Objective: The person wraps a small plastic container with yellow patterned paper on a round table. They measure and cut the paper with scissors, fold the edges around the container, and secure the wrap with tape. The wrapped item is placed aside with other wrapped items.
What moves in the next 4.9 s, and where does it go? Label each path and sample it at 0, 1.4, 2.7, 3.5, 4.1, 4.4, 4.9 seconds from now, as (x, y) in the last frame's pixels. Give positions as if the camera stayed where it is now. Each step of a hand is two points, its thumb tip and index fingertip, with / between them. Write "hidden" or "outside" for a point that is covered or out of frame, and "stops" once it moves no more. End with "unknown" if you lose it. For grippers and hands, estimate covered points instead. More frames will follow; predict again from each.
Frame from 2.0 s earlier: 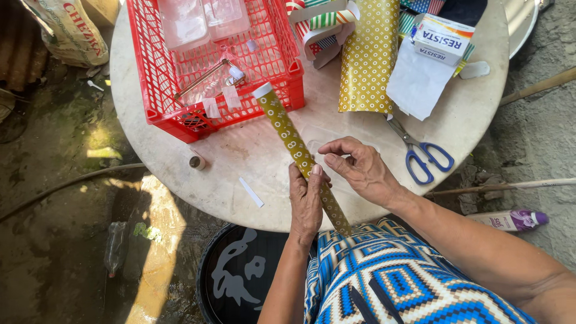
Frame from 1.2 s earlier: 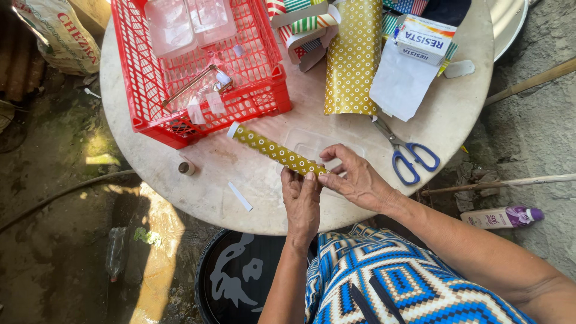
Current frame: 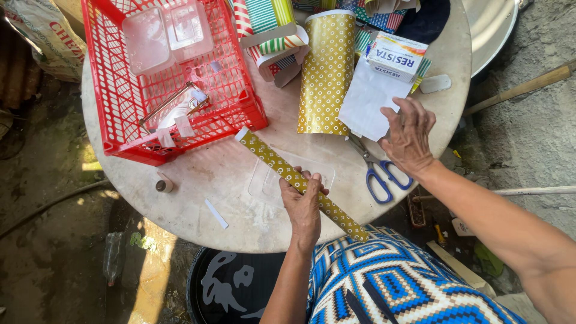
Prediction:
rolled yellow patterned wrapping paper: (303, 184) (377, 81) (370, 96) (368, 110) (349, 115) (344, 118) (346, 122)
Resista box with red and green striped wrap: (392, 63) (413, 53) (405, 93) (403, 114) (460, 31) (431, 33) (428, 36)
left hand: (316, 175)/(300, 169) (401, 74)/(383, 70) (399, 99)/(384, 87) (394, 115)/(381, 106) (336, 89)/(344, 100) (330, 100)/(339, 102) (327, 106)/(336, 100)
right hand: (385, 140)/(385, 112) (429, 39)/(443, 29) (426, 89)/(410, 87) (420, 110)/(403, 106) (472, 24)/(467, 26) (441, 30)/(439, 39) (448, 19)/(456, 32)

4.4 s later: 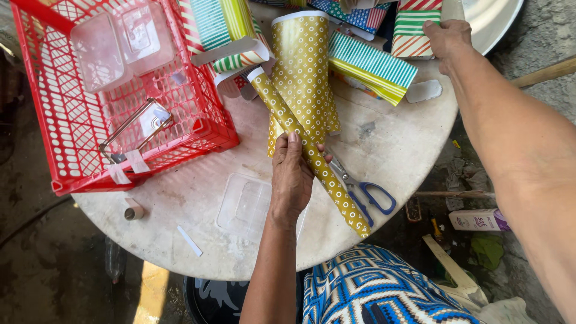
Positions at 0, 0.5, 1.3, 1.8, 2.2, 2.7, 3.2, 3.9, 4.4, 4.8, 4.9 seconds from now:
rolled yellow patterned wrapping paper: (309, 151) (311, 155) (302, 160) (289, 189) (274, 193) (271, 200) (266, 198) (294, 213) (187, 219) outside outside
left hand: (291, 133)/(303, 132) (288, 140)/(299, 130) (306, 165)/(294, 152) (285, 199)/(286, 178) (281, 207)/(274, 186) (266, 213)/(272, 194) (277, 212)/(267, 195) (277, 215)/(276, 207) (77, 267)/(70, 265) unknown
right hand: (427, 23)/(426, 32) (435, 11)/(445, 24) (325, 199)/(329, 183) (304, 219)/(300, 210) (295, 227)/(301, 209) (287, 237)/(291, 218) (285, 240)/(298, 218) (301, 237)/(289, 204) (293, 241)/(277, 203) (247, 273)/(242, 235) (256, 246)/(254, 212)

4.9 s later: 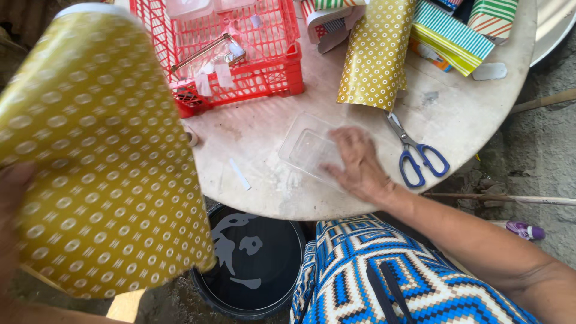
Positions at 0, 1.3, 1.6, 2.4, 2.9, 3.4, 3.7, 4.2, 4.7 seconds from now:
rolled yellow patterned wrapping paper: (104, 162) (299, 193) (296, 183) (305, 177) (301, 177) (304, 177) (302, 172) (291, 153) (288, 155)
clear plastic container: (320, 151) (303, 196) (303, 179) (305, 179) (300, 175) stops
left hand: (55, 158)/(33, 156) (318, 239)/(321, 223) (314, 242)/(317, 230) (304, 205)/(302, 201) (304, 201)/(300, 197) (250, 190)/(245, 166) (260, 161)/(258, 141) (262, 124)/(260, 111) (269, 132)/(259, 125)
right hand: (324, 172)/(331, 138) (310, 169)/(315, 170) (306, 147)/(309, 145) (312, 151)/(310, 148) (317, 202)/(295, 172) (321, 213)/(291, 177) stops

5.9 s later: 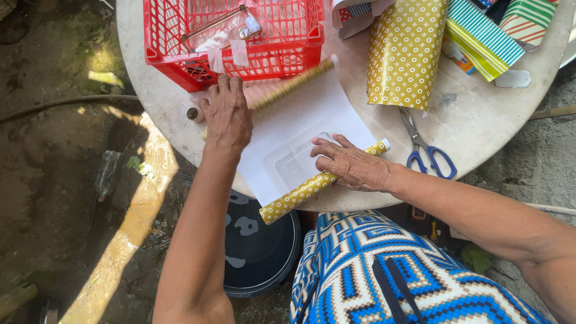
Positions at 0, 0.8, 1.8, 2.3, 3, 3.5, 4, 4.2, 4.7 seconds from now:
rolled yellow patterned wrapping paper: (295, 140) (306, 164) (314, 160) (306, 148) (307, 151) (308, 148) stops
left hand: (248, 109)/(243, 91) (291, 169)/(275, 146) (264, 153)/(265, 126) (276, 123)/(278, 105) (285, 129)/(283, 119) (288, 123)/(287, 106) (289, 119)/(289, 103) stops
right hand: (339, 186)/(323, 169) (338, 183)/(325, 176) (350, 181)/(333, 175) (348, 178)/(329, 171) (337, 171)/(346, 152) (347, 150)/(359, 138) stops

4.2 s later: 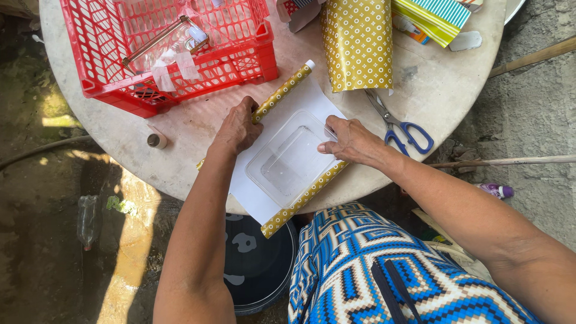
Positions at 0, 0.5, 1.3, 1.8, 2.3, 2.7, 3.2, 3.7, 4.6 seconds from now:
rolled yellow patterned wrapping paper: (284, 150) (282, 149) (276, 151) (249, 160) (271, 181) (279, 178) (279, 166) (285, 169) (283, 165)
clear plastic container: (292, 157) (293, 157) (296, 163) (457, 87) (449, 84) stops
blue-handled scissors: (398, 125) (398, 125) (398, 125) (398, 125) (396, 128) (401, 157) (405, 242) (374, 247) (367, 242)
left hand: (258, 127)/(254, 110) (256, 124)/(253, 110) (249, 124)/(244, 111) (243, 159)/(232, 150) (270, 180)/(254, 179) (277, 174)/(259, 179) (279, 163)/(261, 169) stops
right hand: (319, 149)/(331, 135) (318, 148)/(329, 135) (330, 145)/(333, 140) (476, 120)/(478, 119) (404, 155)/(413, 135) (411, 175)/(413, 162) (415, 262)/(407, 254) (381, 269)/(378, 261) (366, 256)/(374, 256)

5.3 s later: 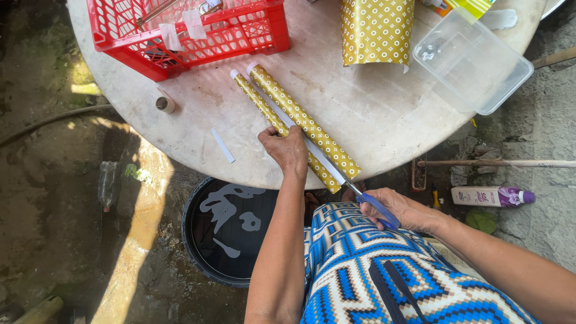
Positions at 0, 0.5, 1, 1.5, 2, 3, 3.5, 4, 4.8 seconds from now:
rolled yellow patterned wrapping paper: (295, 128) (302, 128) (303, 124) (314, 127) (315, 126) (313, 146) (309, 144) (309, 151) (293, 161)
blue-handled scissors: (362, 196) (357, 183) (357, 182) (362, 176) (358, 173) (350, 193) (342, 190) (335, 188) (353, 204)
left hand: (294, 126)/(275, 128) (301, 126)/(282, 128) (303, 124)/(289, 126) (313, 134)/(293, 123) (314, 137)/(295, 124) (314, 158)/(296, 144) (314, 161)/(296, 149) (312, 168)/(296, 154) (296, 172)/(283, 159)
right hand: (361, 211)/(369, 217) (358, 206)/(365, 209) (358, 204)/(361, 205) (360, 194)/(361, 200) (354, 189)/(362, 196) (351, 205)/(350, 218) (344, 203)/(351, 216) (335, 198)/(339, 214) (354, 208)/(359, 229)

